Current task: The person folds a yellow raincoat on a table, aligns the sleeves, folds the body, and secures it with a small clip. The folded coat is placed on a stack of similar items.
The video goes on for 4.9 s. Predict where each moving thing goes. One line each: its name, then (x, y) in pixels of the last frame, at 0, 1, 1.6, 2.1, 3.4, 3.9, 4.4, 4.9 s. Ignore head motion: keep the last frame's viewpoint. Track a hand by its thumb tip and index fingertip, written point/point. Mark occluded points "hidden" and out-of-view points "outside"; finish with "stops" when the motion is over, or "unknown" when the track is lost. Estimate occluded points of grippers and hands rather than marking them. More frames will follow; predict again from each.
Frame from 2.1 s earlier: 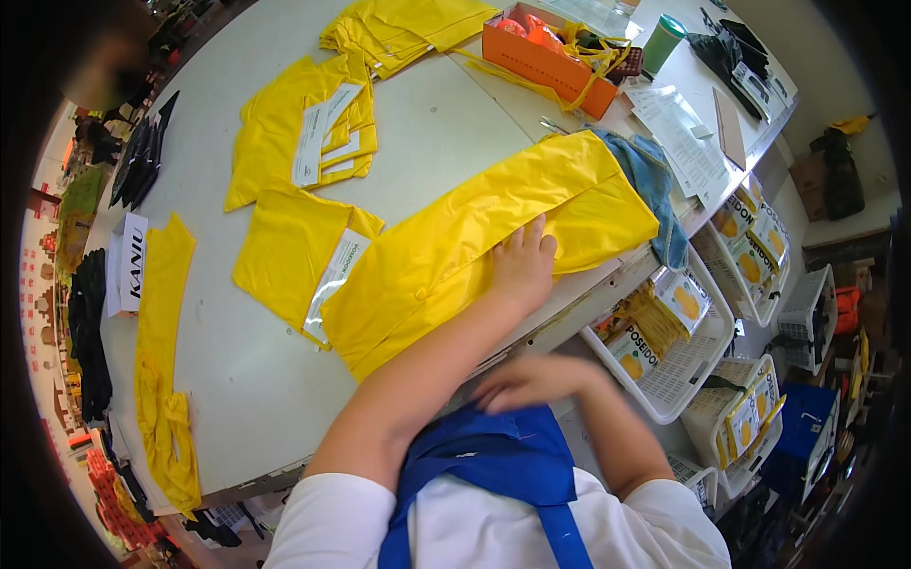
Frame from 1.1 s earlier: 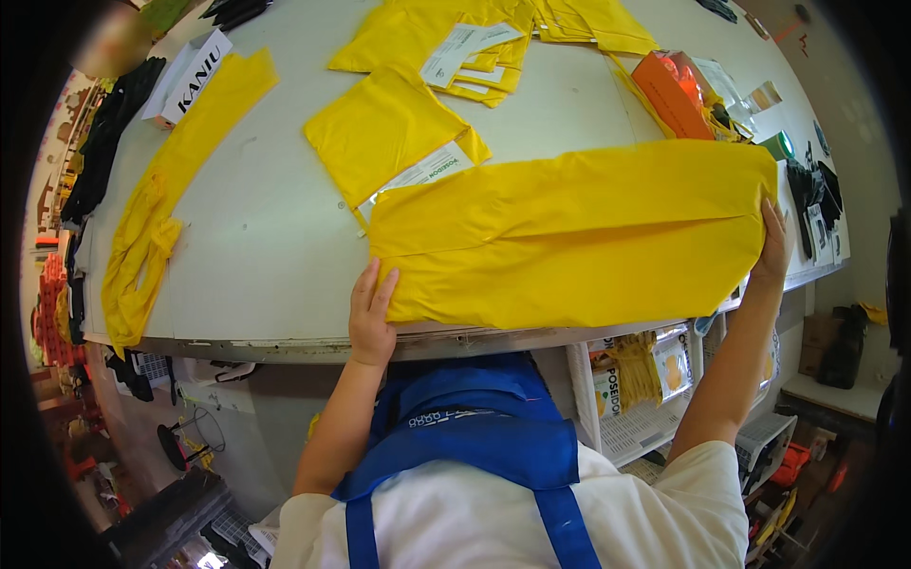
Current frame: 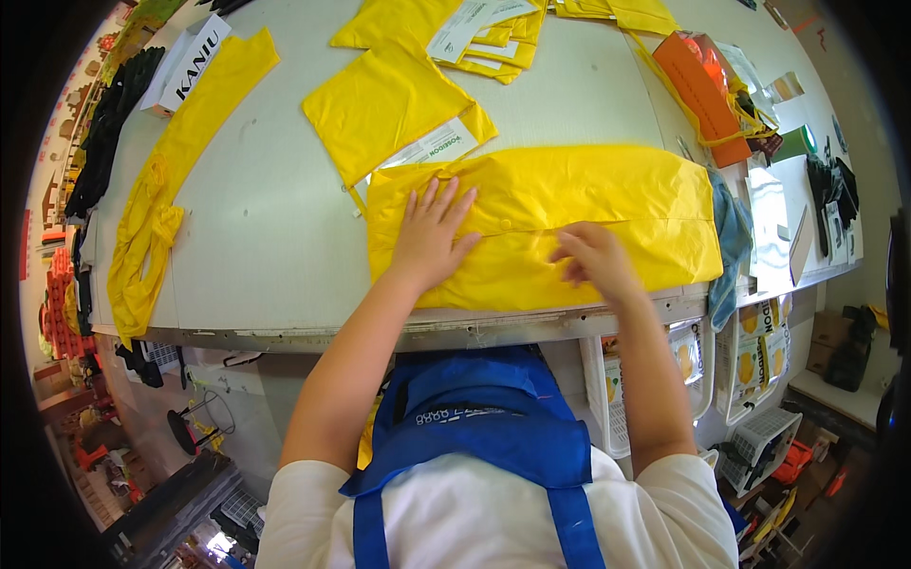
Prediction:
yellow raincoat: (544, 228) (528, 223) (518, 228) (519, 227) (508, 222) (520, 204) (590, 215) (567, 222)
left hand: (470, 228)/(467, 187) (363, 192)/(375, 177) (348, 296)/(366, 267) (388, 175)/(374, 179) (382, 224)/(367, 191) (465, 194)/(444, 141) (521, 291)/(526, 227) (463, 255)/(504, 221)
right hand: (583, 223)/(577, 231) (685, 205)/(676, 205) (674, 212)/(675, 200) (683, 203)/(683, 200) (516, 209)/(538, 168) (495, 195)/(492, 175) (495, 201)/(505, 177) (624, 259)/(623, 227)

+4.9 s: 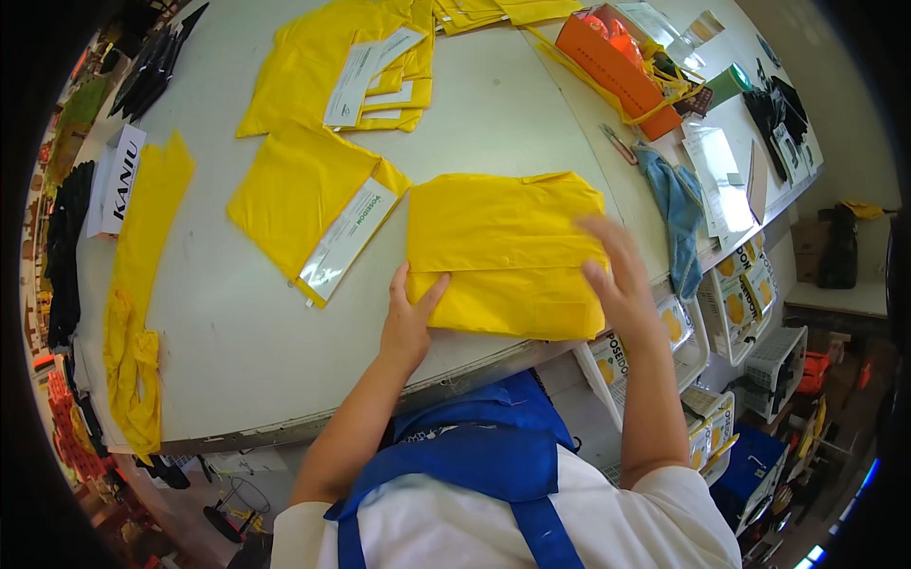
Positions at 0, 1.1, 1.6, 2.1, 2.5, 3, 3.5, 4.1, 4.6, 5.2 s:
yellow raincoat: (505, 256) (497, 289) (461, 300) (463, 308) (462, 239) (413, 292) (412, 306) (431, 326) (448, 381) (428, 318)
yellow pouch with white label: (316, 208) (316, 208) (316, 208) (316, 208) (308, 209) (322, 278) (307, 267) (319, 297) (327, 315) (371, 216)
left hand: (416, 316)/(443, 276) (490, 342)/(501, 320) (521, 339)/(523, 328) (512, 371)/(518, 356) (368, 315)/(342, 281) (355, 342)/(354, 321) (334, 353)/(322, 319) (376, 364)/(364, 358) (405, 320)/(403, 308) (402, 330)/(395, 311)
right hand: (566, 288)/(559, 254) (548, 281)/(532, 253) (514, 340)/(500, 275) (519, 369)/(514, 293) (500, 297)/(504, 226) (482, 325)/(454, 274) (478, 331)/(456, 274) (458, 355)/(455, 288) (445, 356)/(422, 304) (431, 295)/(436, 254)

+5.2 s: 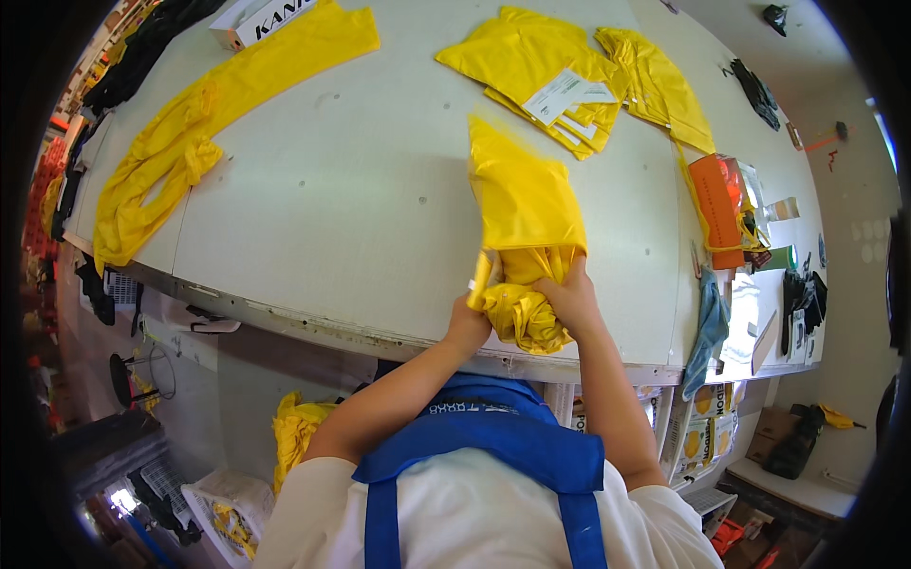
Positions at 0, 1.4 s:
yellow raincoat: (527, 299) (521, 323)
yellow pouch with white label: (524, 196) (513, 234)
left hand: (497, 297)/(498, 279) (493, 326)/(483, 287)
right hand: (545, 281)/(561, 254) (515, 269)/(516, 235)

